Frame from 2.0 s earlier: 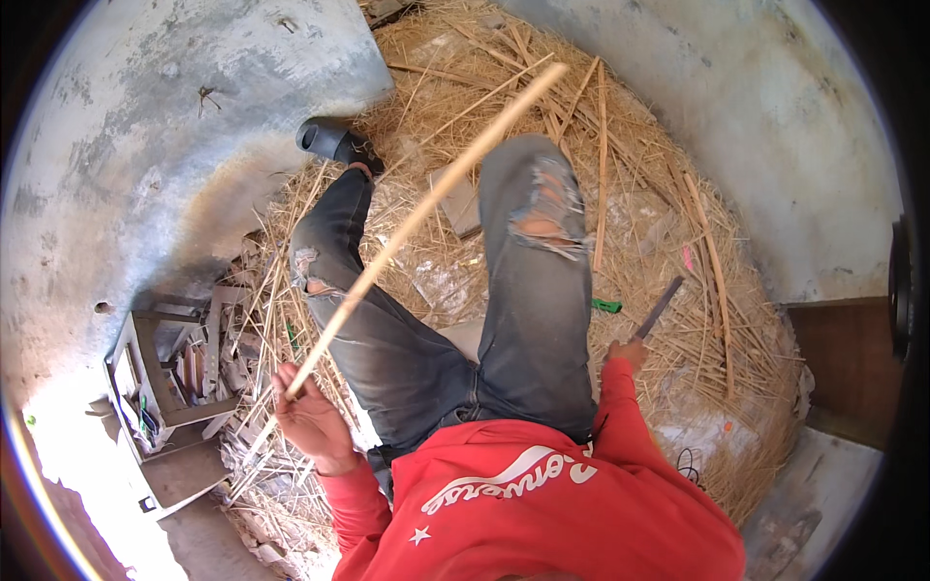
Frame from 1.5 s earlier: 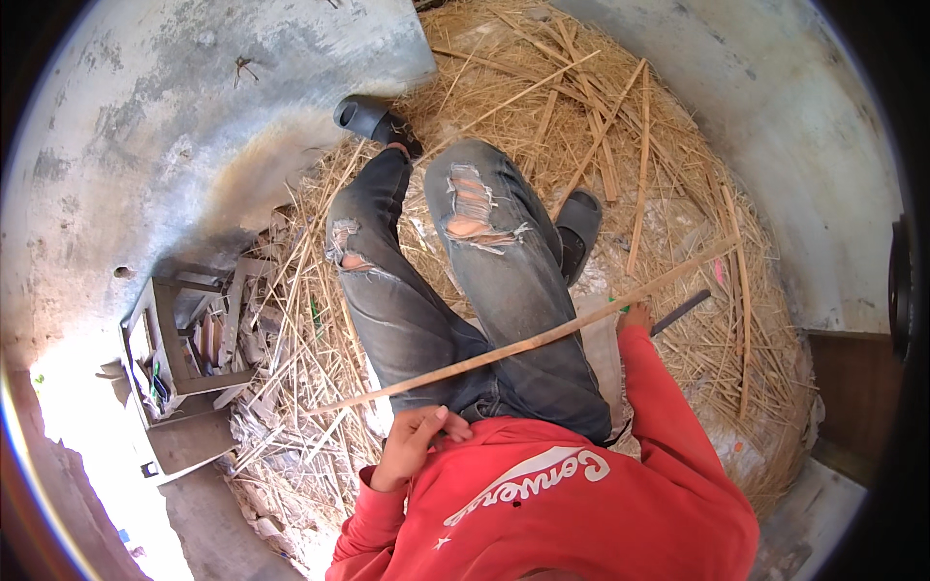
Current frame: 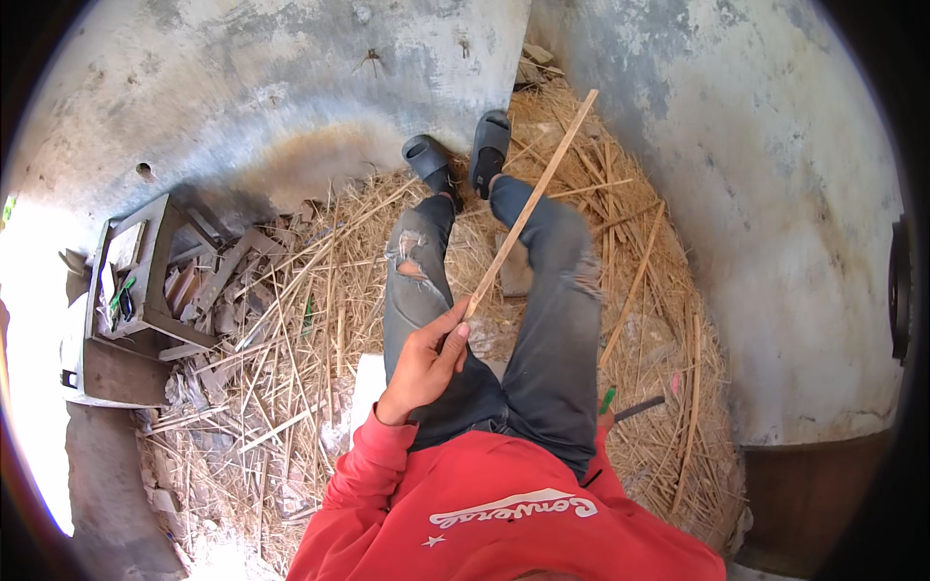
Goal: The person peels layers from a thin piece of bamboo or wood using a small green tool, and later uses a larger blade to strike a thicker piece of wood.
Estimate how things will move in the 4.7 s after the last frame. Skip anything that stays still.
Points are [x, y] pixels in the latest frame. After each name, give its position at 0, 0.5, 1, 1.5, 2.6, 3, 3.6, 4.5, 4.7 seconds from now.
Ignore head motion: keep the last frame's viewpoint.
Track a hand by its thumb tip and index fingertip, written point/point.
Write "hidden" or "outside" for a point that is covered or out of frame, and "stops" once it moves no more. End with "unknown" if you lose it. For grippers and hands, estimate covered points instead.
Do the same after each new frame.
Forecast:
thin bamboo strip: [530, 203] [539, 193] [505, 211] [492, 279] [467, 264] [518, 228] [508, 241] [487, 256] [495, 237]
green utility knife: [607, 399] [578, 299] [526, 297] [475, 340] [526, 249] [502, 290] [527, 233] [521, 263] [519, 271]
left hand: [465, 328]/[469, 298] [480, 297]/[493, 294] [458, 310]/[466, 306] [456, 344]/[453, 333] [419, 363]/[413, 340] [468, 324]/[462, 300] [450, 339]/[447, 314] [424, 357]/[425, 334] [440, 334]/[443, 315]
right hand: [594, 397]/[591, 410] [569, 301]/[563, 306] [522, 298]/[527, 315] [467, 339]/[479, 357] [529, 259]/[537, 277] [491, 295]/[510, 307] [510, 255]/[530, 277] [619, 191]/[615, 218] [509, 275]/[522, 281]

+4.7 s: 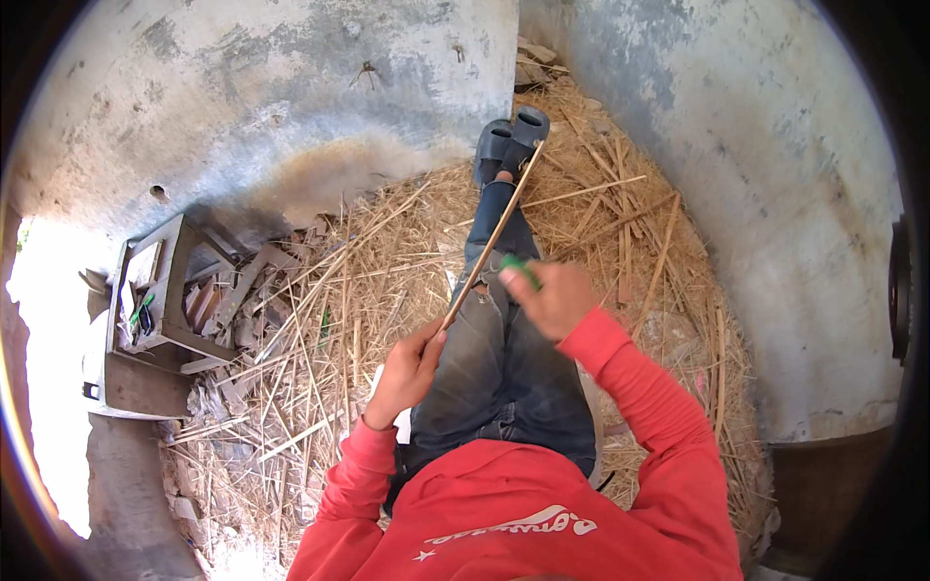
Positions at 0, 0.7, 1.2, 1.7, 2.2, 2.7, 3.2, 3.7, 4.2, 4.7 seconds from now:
thin bamboo strip: [494, 237] [504, 237] [489, 248] [503, 285] [516, 241] [495, 239] [504, 271] [487, 261] [481, 266] [484, 252]
green utility knife: [522, 270] [508, 266] [495, 266] [522, 242] [553, 216] [513, 255] [581, 188] [516, 259] [524, 230] [544, 202]
left hand: [442, 338]/[446, 319] [448, 344]/[449, 323] [439, 351]/[437, 329] [427, 371]/[427, 349] [455, 341]/[450, 319] [452, 324]/[445, 309] [438, 348]/[435, 332] [442, 344]/[436, 331] stops
right hand: [508, 274]/[526, 280] [490, 283]/[517, 293] [496, 268]/[525, 289] [582, 195]/[592, 229] [512, 231]/[508, 238] [499, 262]/[523, 273] [564, 201]/[576, 227] [491, 279]/[518, 290] [513, 248]/[543, 254] [524, 220]/[549, 230]

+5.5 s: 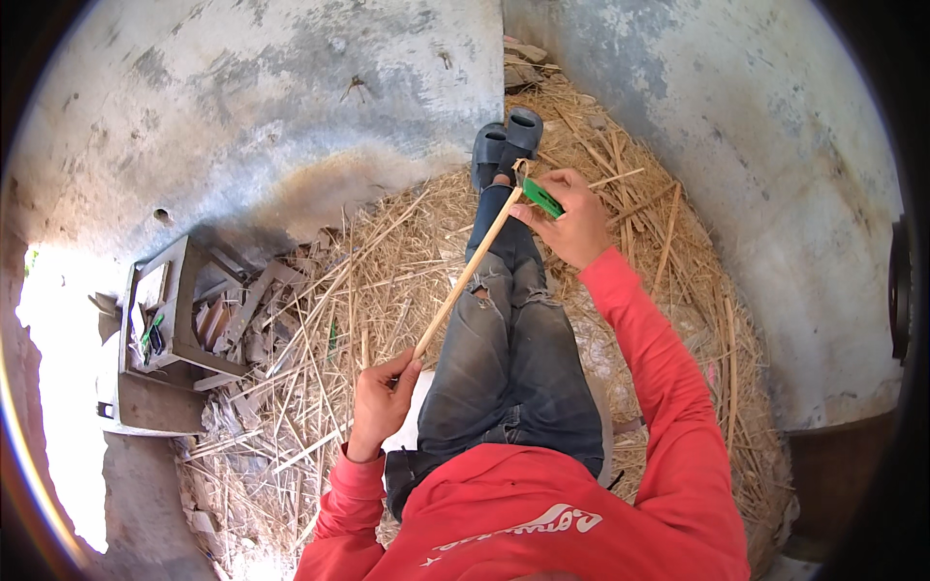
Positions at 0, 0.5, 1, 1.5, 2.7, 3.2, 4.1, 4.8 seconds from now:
thin bamboo strip: [466, 275] [468, 284] [475, 248] [452, 273] [444, 302] [473, 284] [410, 376] [412, 382]
green utility knife: [542, 198] [539, 196] [583, 156] [574, 163] [551, 208] [508, 257] [541, 293] [521, 290]
left hand: [418, 364]/[413, 353] [418, 369]/[411, 356] [420, 345]/[414, 328] [407, 371]/[404, 358] [430, 348]/[422, 331] [458, 338]/[462, 317] [384, 406]/[381, 399] [387, 408]/[383, 401]
right hand: [513, 212]/[530, 187] [524, 205]/[524, 201] [551, 155]/[549, 160] [535, 170]/[537, 182] [529, 219]/[550, 238] [470, 278]/[473, 278] [540, 293]/[545, 302] [513, 292]/[523, 304]

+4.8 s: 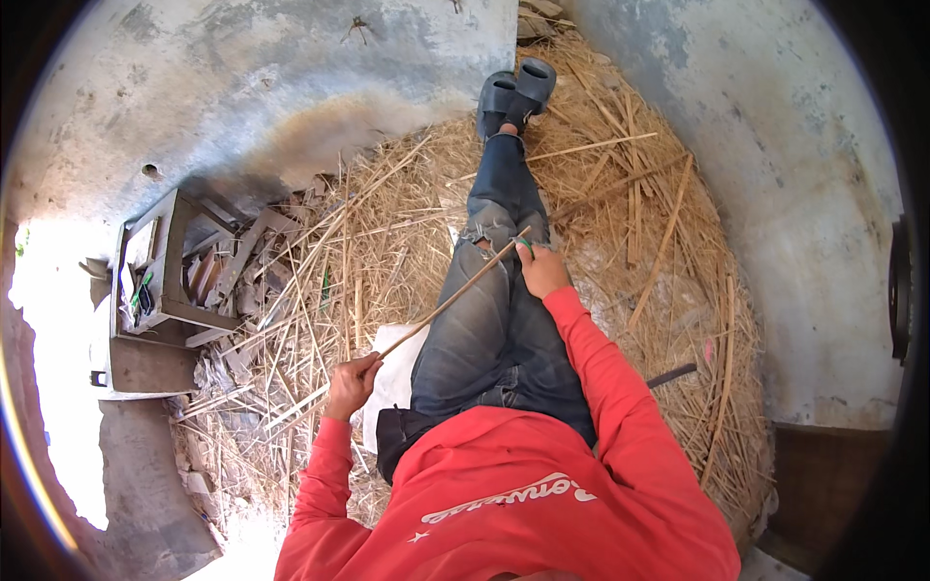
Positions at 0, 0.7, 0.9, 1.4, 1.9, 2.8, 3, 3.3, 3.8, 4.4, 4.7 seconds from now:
thin bamboo strip: [407, 336] [417, 329] [425, 318] [435, 306] [439, 304] [452, 271] [438, 242] [453, 237] [456, 267] [451, 286] [479, 279]
green utility knife: [525, 244] [500, 259] [484, 270] [488, 285] [482, 270] [481, 269] [539, 220] [620, 176] [545, 206] [576, 189] [591, 181]
thin peeled bamboo sliver: hidden [488, 244] [511, 212] [514, 207] [521, 202] [502, 338] [517, 304] hidden hidden hidden hidden
left hand: [380, 362]/[376, 355] [396, 352]/[393, 346] [416, 332]/[413, 328] [437, 309]/[434, 309] [440, 308]/[437, 308] [429, 301]/[430, 288] [414, 289]/[411, 281] [425, 292]/[419, 281] [427, 301]/[429, 287] [413, 326]/[413, 314] [432, 335]/[433, 330]
right hand: [517, 246]/[526, 258] [496, 260]/[507, 275] [481, 271]/[493, 286] [484, 268]/[492, 297] [480, 269]/[490, 284] [470, 280]/[474, 271] [529, 225]/[528, 225] [622, 183]/[615, 185] [517, 223]/[542, 232] [580, 178]/[586, 199] [575, 179]/[563, 193]

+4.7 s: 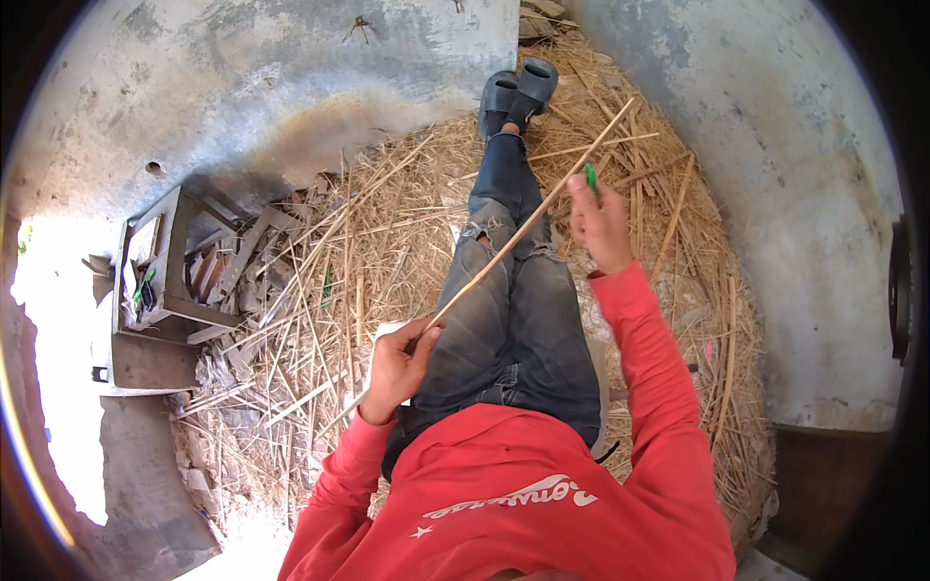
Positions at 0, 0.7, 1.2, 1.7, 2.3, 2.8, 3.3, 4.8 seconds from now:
thin bamboo strip: [480, 276] [452, 274] [450, 276] [450, 259] [450, 255] [464, 237] [429, 249] [456, 264]
green utility knife: [591, 179] [571, 184] [571, 168] [482, 243] [495, 213] [506, 232] [501, 247] [481, 270]
left hand: [432, 332]/[433, 326] [423, 308]/[418, 299] [434, 296]/[428, 289] [441, 278]/[431, 269] [447, 269]/[441, 262] [447, 269]/[447, 252] [428, 266]/[426, 246] [452, 280]/[447, 280]
right hand: [576, 176]/[564, 191] [567, 187]/[563, 186] [548, 182]/[550, 200] [486, 230]/[490, 241] [481, 231]/[487, 246] [478, 235]/[491, 254] [475, 246]/[487, 257] [481, 259]/[501, 257]

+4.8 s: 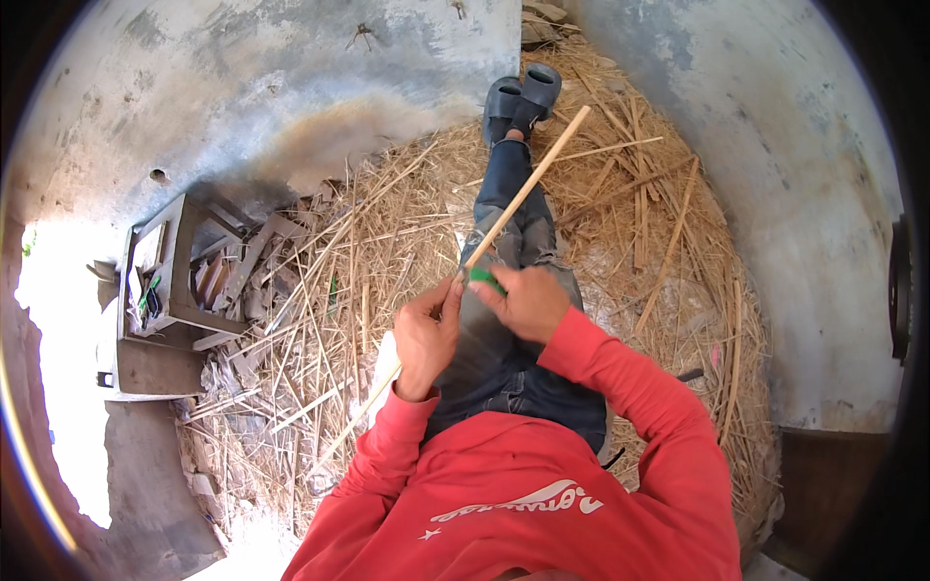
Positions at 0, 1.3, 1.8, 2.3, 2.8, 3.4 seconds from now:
thin bamboo strip: [462, 273] [478, 284] [460, 290] [455, 295] [448, 290] [452, 284]
green utility knife: [487, 279] [562, 219] [491, 282] [521, 224] [479, 272] [470, 290]
left hand: [458, 290]/[453, 289] [456, 304]/[451, 303] [453, 302]/[450, 307] [446, 306]/[444, 310] [444, 304]/[443, 307] [443, 295]/[441, 299]
right hand: [487, 268]/[507, 266] [537, 234]/[546, 243] [488, 276]/[501, 273] [504, 248]/[514, 253] [477, 276]/[493, 272] [469, 282]/[491, 276]

